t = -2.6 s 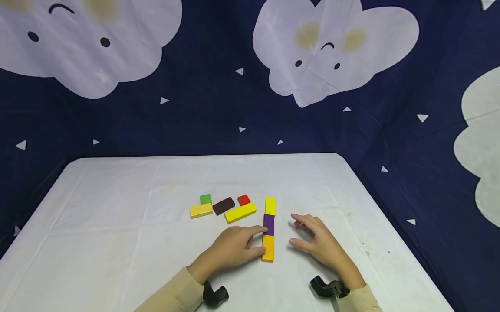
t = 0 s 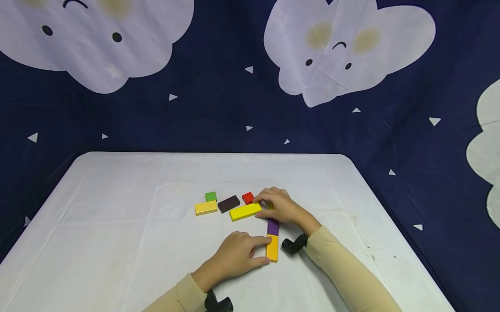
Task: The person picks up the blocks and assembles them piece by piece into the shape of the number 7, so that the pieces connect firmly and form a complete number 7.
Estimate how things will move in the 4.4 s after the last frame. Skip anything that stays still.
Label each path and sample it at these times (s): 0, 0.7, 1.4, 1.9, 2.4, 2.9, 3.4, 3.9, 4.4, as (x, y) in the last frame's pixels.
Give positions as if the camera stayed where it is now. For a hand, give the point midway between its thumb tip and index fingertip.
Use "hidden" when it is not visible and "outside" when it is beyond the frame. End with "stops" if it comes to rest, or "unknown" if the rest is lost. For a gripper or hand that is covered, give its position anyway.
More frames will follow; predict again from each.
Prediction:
long yellow block: (245, 211) (249, 209) (249, 208) (248, 207) (248, 208) (246, 207) (256, 193) (271, 175) (274, 179)
right hand: (254, 210) (254, 207) (253, 209) (248, 209) (246, 209) (244, 209) (254, 194) (271, 174) (276, 179)

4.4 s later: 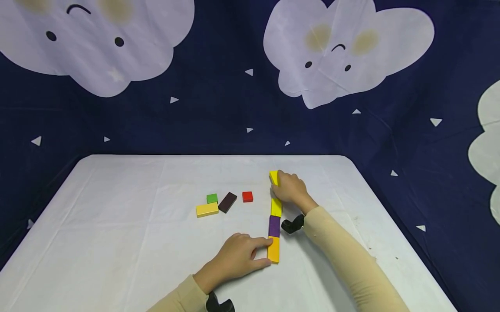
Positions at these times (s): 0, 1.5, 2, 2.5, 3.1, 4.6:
right hand: (277, 180) (275, 183) (275, 184) (276, 185) (275, 186) (249, 192)

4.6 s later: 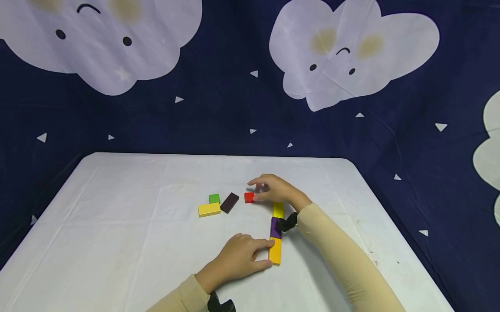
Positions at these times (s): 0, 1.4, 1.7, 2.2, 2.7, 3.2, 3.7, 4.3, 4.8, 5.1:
small red block: (249, 198) (258, 186) (266, 178) (273, 176) (276, 174) stops
right hand: (251, 192) (257, 187) (264, 178) (273, 174) stops

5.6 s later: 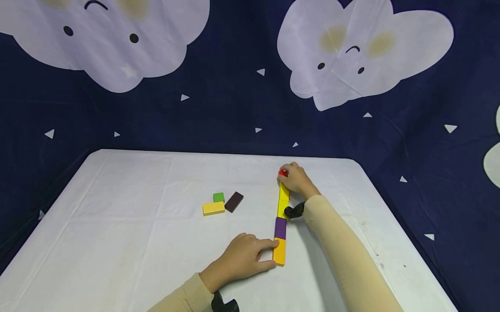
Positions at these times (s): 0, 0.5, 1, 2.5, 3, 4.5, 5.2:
dark brown block: (234, 202) (234, 202) (234, 202) (238, 199) (240, 198) (268, 176) (270, 176)
right hand: (280, 173) (263, 173) (241, 183) (239, 198) (239, 199) (267, 176) (270, 175)

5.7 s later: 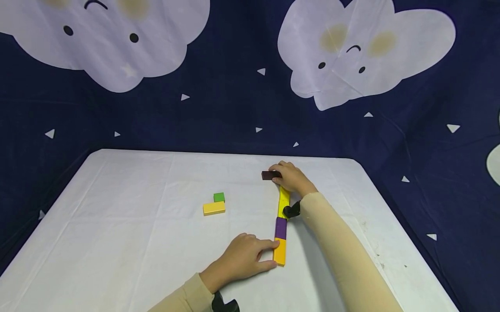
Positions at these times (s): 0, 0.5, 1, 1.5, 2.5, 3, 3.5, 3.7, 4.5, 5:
right hand: (272, 175) (273, 175) (273, 175) (272, 175) (256, 172) (237, 179) (227, 190) (224, 193) (221, 199) (227, 195)

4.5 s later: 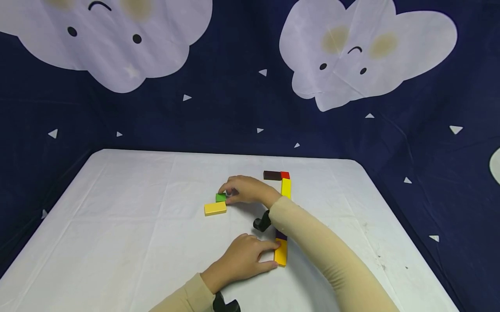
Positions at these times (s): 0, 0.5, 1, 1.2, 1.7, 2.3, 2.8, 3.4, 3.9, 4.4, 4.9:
small green block: (221, 198) (226, 195) (228, 193) (231, 192) (246, 180) (256, 175) stops
right hand: (223, 200) (228, 195) (227, 194) (229, 193) (246, 181) (257, 175) (259, 174) (261, 175) (263, 173) (270, 178) unknown

